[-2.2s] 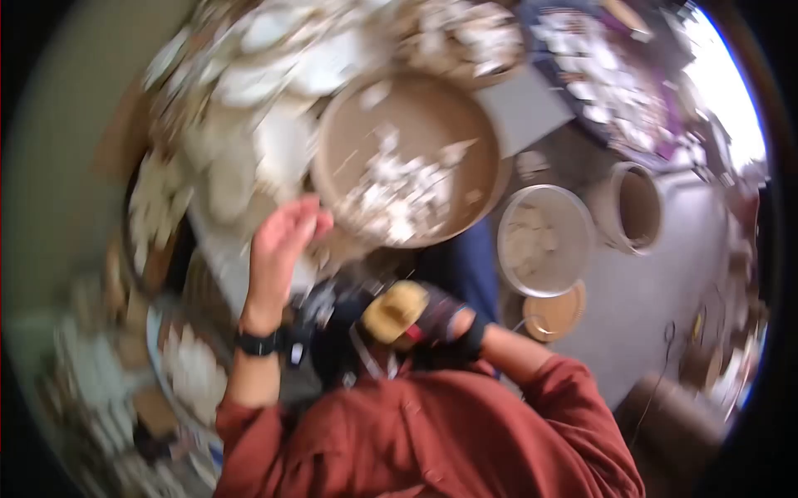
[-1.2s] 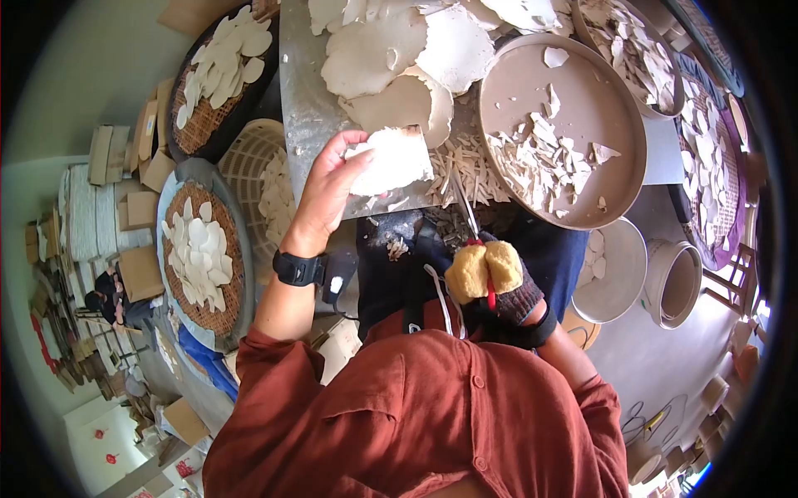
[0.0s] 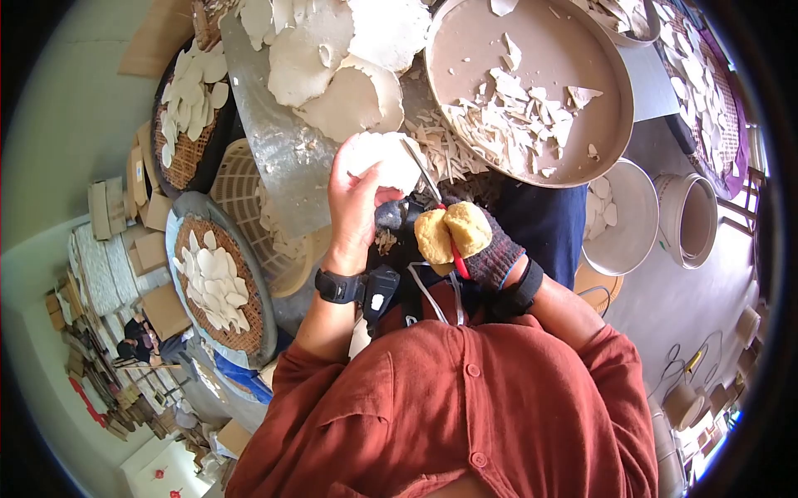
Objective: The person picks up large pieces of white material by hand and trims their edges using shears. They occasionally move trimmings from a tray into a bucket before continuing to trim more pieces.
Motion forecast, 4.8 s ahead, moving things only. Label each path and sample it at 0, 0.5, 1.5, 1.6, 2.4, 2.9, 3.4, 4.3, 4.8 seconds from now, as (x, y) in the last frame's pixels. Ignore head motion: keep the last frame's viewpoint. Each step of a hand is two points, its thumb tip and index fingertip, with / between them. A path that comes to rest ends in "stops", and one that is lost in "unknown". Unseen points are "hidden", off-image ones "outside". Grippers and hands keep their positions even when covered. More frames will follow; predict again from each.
shears with yellow padded red handles: (443, 209) (444, 211) (481, 200) (487, 202) (493, 201) (509, 194) (507, 206) (520, 205) (531, 299)
small white slice: (385, 161) (386, 171) (438, 148) (444, 149) (443, 149) (463, 149) (461, 124) (476, 156) hidden
left hand: (381, 164)/(364, 136) (385, 173)/(370, 141) (436, 157)/(420, 121) (441, 154)/(426, 119) (428, 150)/(427, 127) (455, 142)/(445, 102) (455, 117)/(439, 86) (466, 150)/(469, 112) (535, 127)/(527, 110)
right hand: (433, 239)/(426, 231) (437, 236)/(429, 226) (464, 233)/(463, 210) (470, 234)/(468, 213) (475, 235)/(474, 214) (492, 226)/(486, 207) (489, 250)/(489, 224) (511, 226)/(503, 217) (521, 312)/(523, 280)

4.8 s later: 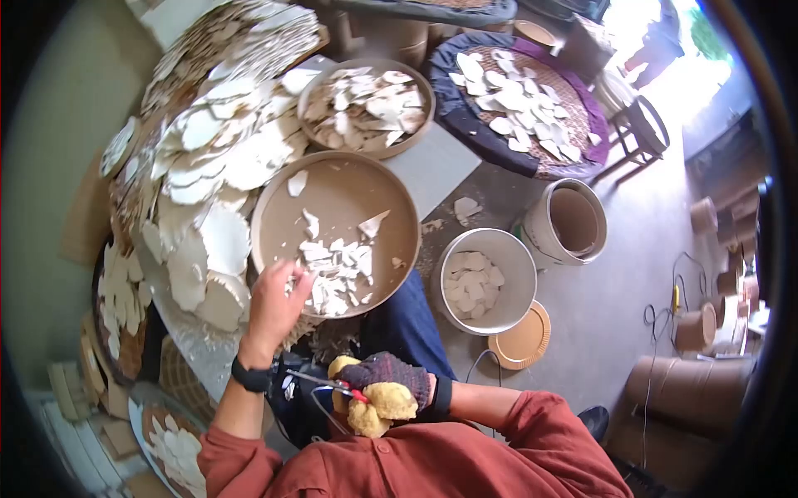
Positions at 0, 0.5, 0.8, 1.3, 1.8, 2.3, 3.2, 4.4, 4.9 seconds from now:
shears with yellow padded red handles: (355, 395) (347, 402) (339, 397) (305, 385) (318, 362) (320, 365) (314, 364) (315, 342) (323, 345)
long irregular white slice: (186, 265) (186, 265) (186, 265) (186, 265) (151, 304) (184, 329) (193, 239) stops
oval white slice: (219, 305) (219, 305) (219, 305) (219, 305) (219, 305) (219, 305) (229, 299) (253, 338) (265, 339)
left hand: (313, 284)/(306, 274) (340, 322)/(334, 317) (309, 336)/(302, 329) (230, 331)/(212, 309) (143, 348)/(136, 342) (132, 360)/(132, 351) (225, 315)/(217, 311) (253, 351)/(228, 332) (267, 347)/(239, 320)
right hand: (352, 405)/(341, 385) (343, 405)/(337, 394) (334, 407)/(323, 395) (304, 390)/(292, 383) (319, 372)/(311, 368) (320, 374)/(314, 371) (318, 385)/(313, 370) (317, 368)/(307, 353) (321, 375)/(315, 361)

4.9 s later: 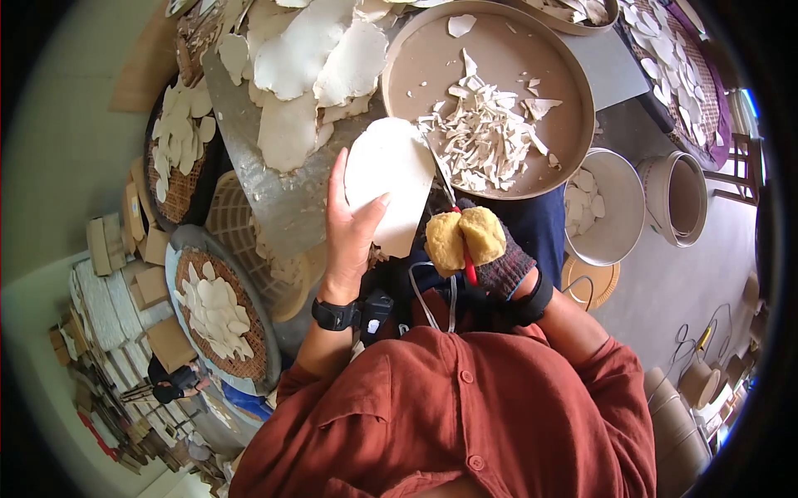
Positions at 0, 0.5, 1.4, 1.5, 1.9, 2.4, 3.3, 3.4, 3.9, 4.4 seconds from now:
shears with yellow padded red handles: (456, 212) (465, 210) (471, 213) (457, 215) (457, 216) (450, 215) (444, 217) (443, 220) (437, 220) (436, 210)
oval white slice: (390, 184) (406, 190) (384, 168) (368, 172) (357, 167) (361, 164) (363, 171) (359, 173) (357, 180) (373, 193)
left hand: (387, 197)/(350, 153) (394, 202)/(369, 150) (336, 195)/(317, 170) (349, 189)/(336, 170) (341, 175)/(326, 155) (352, 166)/(329, 150) (354, 170)/(316, 149) (353, 170)/(315, 151) (355, 176)/(324, 142) (367, 185)/(343, 146)
right hand: (443, 249)/(437, 229) (465, 220)/(452, 221) (474, 225)/(450, 229) (448, 250)/(440, 230) (445, 244)/(436, 232) (441, 247)/(435, 231) (436, 245)/(426, 232) (433, 250)/(427, 235) (424, 256)/(418, 241) (425, 261)/(420, 232)

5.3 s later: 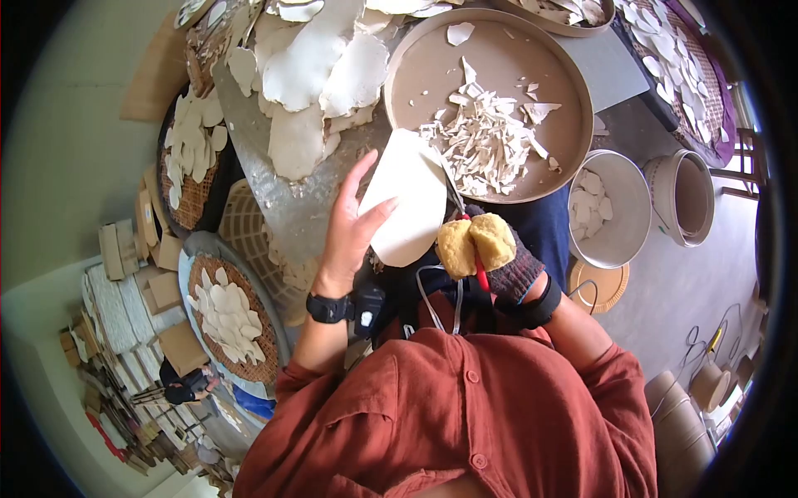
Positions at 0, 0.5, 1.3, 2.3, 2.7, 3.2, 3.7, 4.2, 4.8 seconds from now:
shears with yellow padded red handles: (466, 218) (466, 219) (468, 219) (468, 212) (475, 217) (444, 256) (424, 238) (442, 237) (438, 242)
oval white slice: (404, 198) (403, 197) (398, 221) (352, 218) (199, 186) hidden hidden hidden hidden
broad white slice with brown edge: (295, 141) (295, 141) (295, 141) (295, 141) (295, 141) (295, 141) (295, 141) (300, 135) (271, 149)
left hand: (395, 202)/(379, 156) (391, 193)/(384, 156) (394, 212)/(401, 178) (343, 237)/(333, 189) (206, 217)/(197, 203) (342, 220)/(332, 209) (385, 206)/(378, 188) (310, 154)/(273, 128) (248, 178)/(238, 164)
right hand: (463, 238)/(451, 228) (470, 235)/(455, 225) (475, 236)/(461, 227) (458, 263)/(449, 226) (465, 265)/(457, 229) (444, 290)/(435, 254) (413, 265)/(411, 243) (435, 264)/(436, 248) (432, 271)/(434, 251)

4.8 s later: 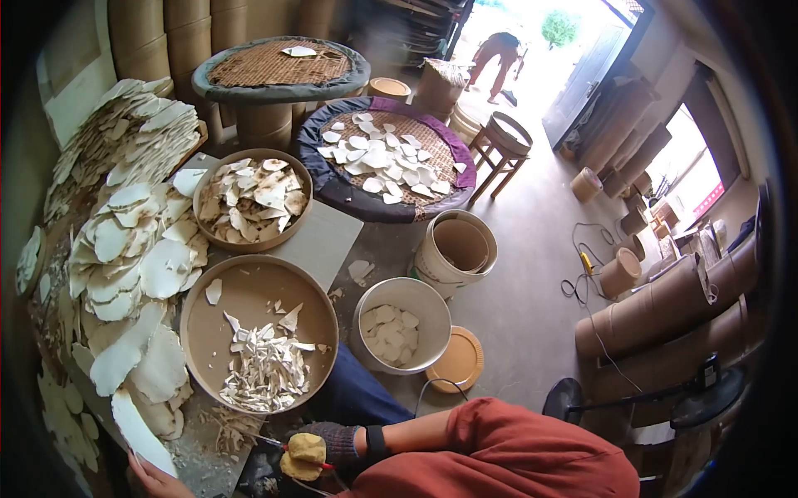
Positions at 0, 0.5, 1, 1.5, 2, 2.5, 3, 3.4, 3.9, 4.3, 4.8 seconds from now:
shears with yellow padded red handles: (289, 448) (292, 457) (293, 429) (277, 432) (269, 437) (271, 440) (272, 442) (271, 442) (278, 444) (278, 432) (275, 444)
broad white slice with brown edge: (142, 433) (168, 437) (201, 449) (225, 456) (230, 462) (223, 463) (223, 467) (229, 471) (234, 477) (233, 466) (192, 449)
left hand: (140, 460)/(127, 451) (180, 470)/(160, 464) (215, 472)/(196, 459) (235, 480)/(216, 464) (243, 483)/(205, 475) (231, 486)/(194, 468) (232, 489)/(194, 471) (233, 491)/(201, 471) (233, 495)/(202, 468) (232, 496)/(200, 466) (205, 459)/(186, 454)
right hand: (300, 467)/(293, 455) (301, 468)/(289, 460) (309, 433)/(292, 434) (290, 432)/(277, 439) (278, 448)/(269, 449) (283, 458)/(274, 457) (278, 449)/(273, 457) (282, 457)/(277, 461) (290, 463)/(283, 462) (292, 434)/(280, 441) (288, 465)/(278, 463)

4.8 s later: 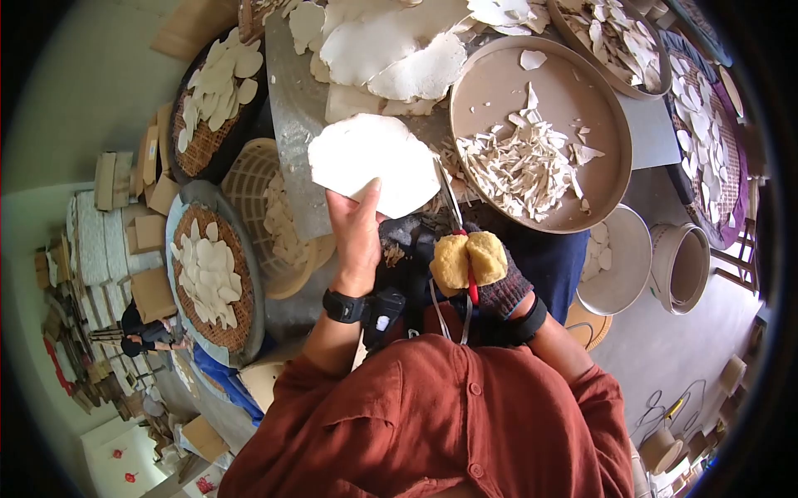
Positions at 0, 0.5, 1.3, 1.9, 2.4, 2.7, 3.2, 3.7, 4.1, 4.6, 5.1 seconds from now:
shears with yellow padded red handles: (461, 234) (463, 229) (450, 240) (467, 224) (461, 219) (459, 219) (461, 215) (457, 220) (455, 225) (458, 228) (477, 217)
broad white slice with brown edge: (373, 163) (387, 164) (360, 190) (362, 157) (397, 185) (393, 184) (398, 188) (395, 201) (390, 211) (392, 217) (410, 199)
left hand: (378, 184)/(357, 162) (382, 180)/(371, 149) (362, 200)/(357, 187) (351, 188)/(335, 156) (385, 209)/(347, 174) (389, 202)/(350, 164) (387, 201)/(364, 154) (380, 212)/(367, 163) (379, 221)/(372, 169) (378, 226)/(378, 174) (368, 232)/(362, 190)
right hand: (448, 264)/(439, 251) (473, 242)/(459, 230) (452, 277)/(439, 263) (460, 256)/(451, 245) (443, 251)/(439, 236) (442, 265)/(437, 238) (449, 259)/(440, 234) (442, 264)/(438, 240) (444, 256)/(439, 244) (447, 253)/(442, 249) (464, 235)/(457, 227)

